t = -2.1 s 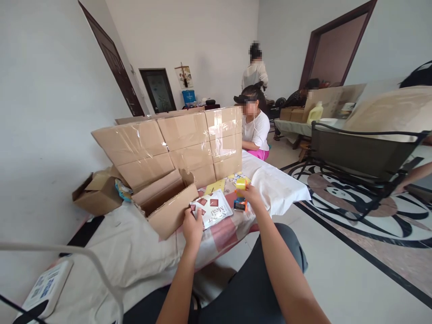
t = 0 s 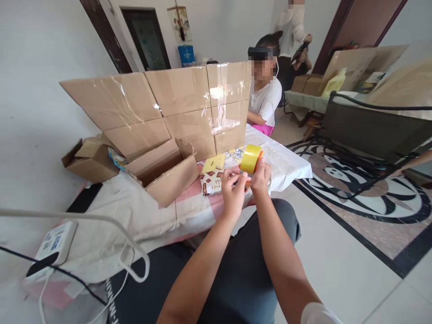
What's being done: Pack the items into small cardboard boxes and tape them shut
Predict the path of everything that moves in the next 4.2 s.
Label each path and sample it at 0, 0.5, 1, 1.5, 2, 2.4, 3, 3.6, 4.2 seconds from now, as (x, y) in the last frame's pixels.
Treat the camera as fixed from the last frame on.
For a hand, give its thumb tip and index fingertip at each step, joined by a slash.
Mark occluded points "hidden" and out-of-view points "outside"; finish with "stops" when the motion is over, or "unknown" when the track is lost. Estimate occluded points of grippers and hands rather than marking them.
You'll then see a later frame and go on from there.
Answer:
tape dispenser with yellow roll: (251, 164) (253, 170) (286, 171) (269, 163) (255, 157) stops
left hand: (245, 173)/(249, 180) (239, 200)/(238, 208) (164, 209)/(167, 213) (190, 185)/(190, 200) (191, 186)/(190, 200) (205, 168)/(209, 175) (209, 169)/(212, 176) (208, 168)/(210, 180) (209, 178)/(205, 184)
right hand: (263, 157)/(256, 172) (274, 153)/(263, 162) (303, 156)/(300, 160) unknown

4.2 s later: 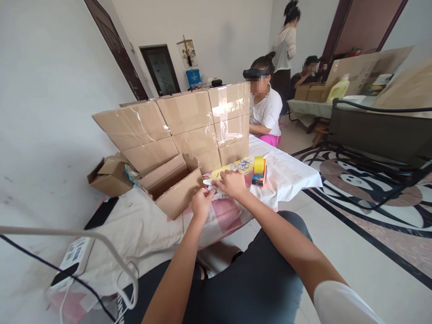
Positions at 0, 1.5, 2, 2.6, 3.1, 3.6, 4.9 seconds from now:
white Super Meal pouch: (217, 190) (224, 187) (225, 187) (224, 188) (221, 170) (227, 160) (177, 194)
small cardboard box: (172, 186) (172, 186) (172, 186) (172, 186) (173, 184) (168, 191) (196, 211)
left hand: (214, 190)/(211, 196) (212, 182)/(213, 189) (214, 190)/(215, 183) (215, 186)/(213, 189) (195, 182)/(195, 170) (162, 211)/(172, 199) (189, 221)/(199, 205)
right hand: (216, 181)/(223, 180) (234, 184)/(232, 176) (234, 190)/(231, 182) (232, 189)/(231, 182) (236, 175)/(228, 171) (234, 165)/(237, 163) (190, 188)/(195, 183)

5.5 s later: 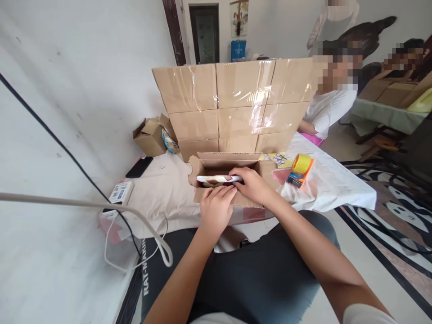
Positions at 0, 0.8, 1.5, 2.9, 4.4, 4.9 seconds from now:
tape dispenser with yellow roll: (300, 169) (300, 169) (300, 169) hidden (265, 191) (319, 168)
white Super Meal pouch: (219, 179) (227, 163) (227, 163) hidden hidden hidden
small cardboard box: (228, 179) (230, 171) (229, 171) (230, 173) (225, 171) (225, 171)
left hand: (227, 197)/(238, 190) (216, 187)/(207, 168) (206, 166)/(192, 150) (228, 171)/(223, 162) (246, 221)/(240, 228) (191, 192)/(194, 194)
right hand: (235, 181)/(228, 179) (260, 169)/(261, 160) (260, 155)/(259, 145) unknown

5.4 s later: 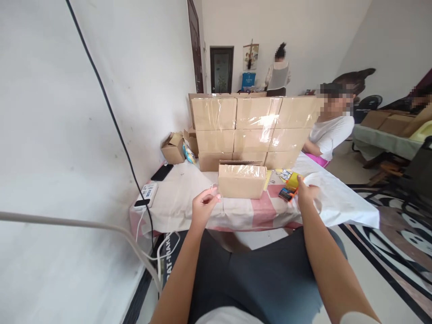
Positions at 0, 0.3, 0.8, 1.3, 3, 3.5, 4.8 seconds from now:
tape dispenser with yellow roll: (290, 186) (313, 178) stops
small cardboard box: (242, 180) (242, 180) (242, 180) (235, 182) stops
left hand: (219, 195)/(217, 189) (223, 205)/(224, 199) (216, 181)/(211, 173) (228, 181)/(223, 161) (217, 182)/(217, 179) stops
right hand: (298, 173)/(302, 179) (234, 193)/(236, 185) (232, 172)/(232, 175) (222, 165)/(222, 162) (295, 173)/(300, 171) (283, 176)/(282, 176) (260, 191)/(261, 194)

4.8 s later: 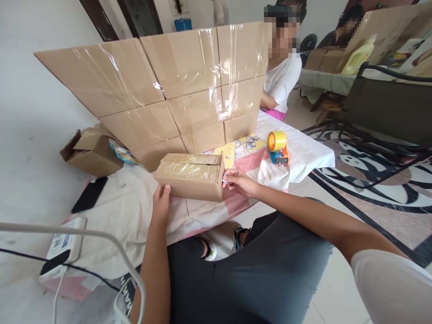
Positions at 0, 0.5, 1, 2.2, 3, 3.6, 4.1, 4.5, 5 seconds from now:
right hand: (223, 178)/(226, 179) (223, 178)/(227, 179) (222, 180)/(228, 179) (218, 180)/(229, 190) (229, 162)/(237, 170) (213, 180)/(203, 168) (205, 182)/(202, 165) (205, 181)/(202, 162) (207, 180)/(205, 163)

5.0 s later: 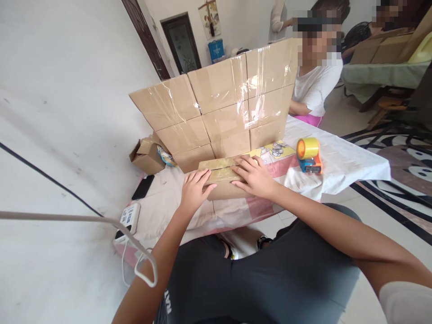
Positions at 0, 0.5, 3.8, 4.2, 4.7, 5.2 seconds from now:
small open cardboard box: (148, 156) (148, 156) (140, 156) (165, 182) (193, 179) (193, 181)
colorful snack bag: (166, 157) (166, 157) (166, 157) (166, 157) (148, 161) (123, 167)
left hand: (215, 185)/(212, 172) (215, 187)/(213, 178) (128, 157)/(122, 158) (122, 176)/(128, 179) unknown
right hand: (232, 183)/(231, 168) (232, 183)/(230, 170) (143, 164)/(143, 151) (177, 177)/(170, 152) (217, 179)/(214, 178) (220, 178)/(217, 178)

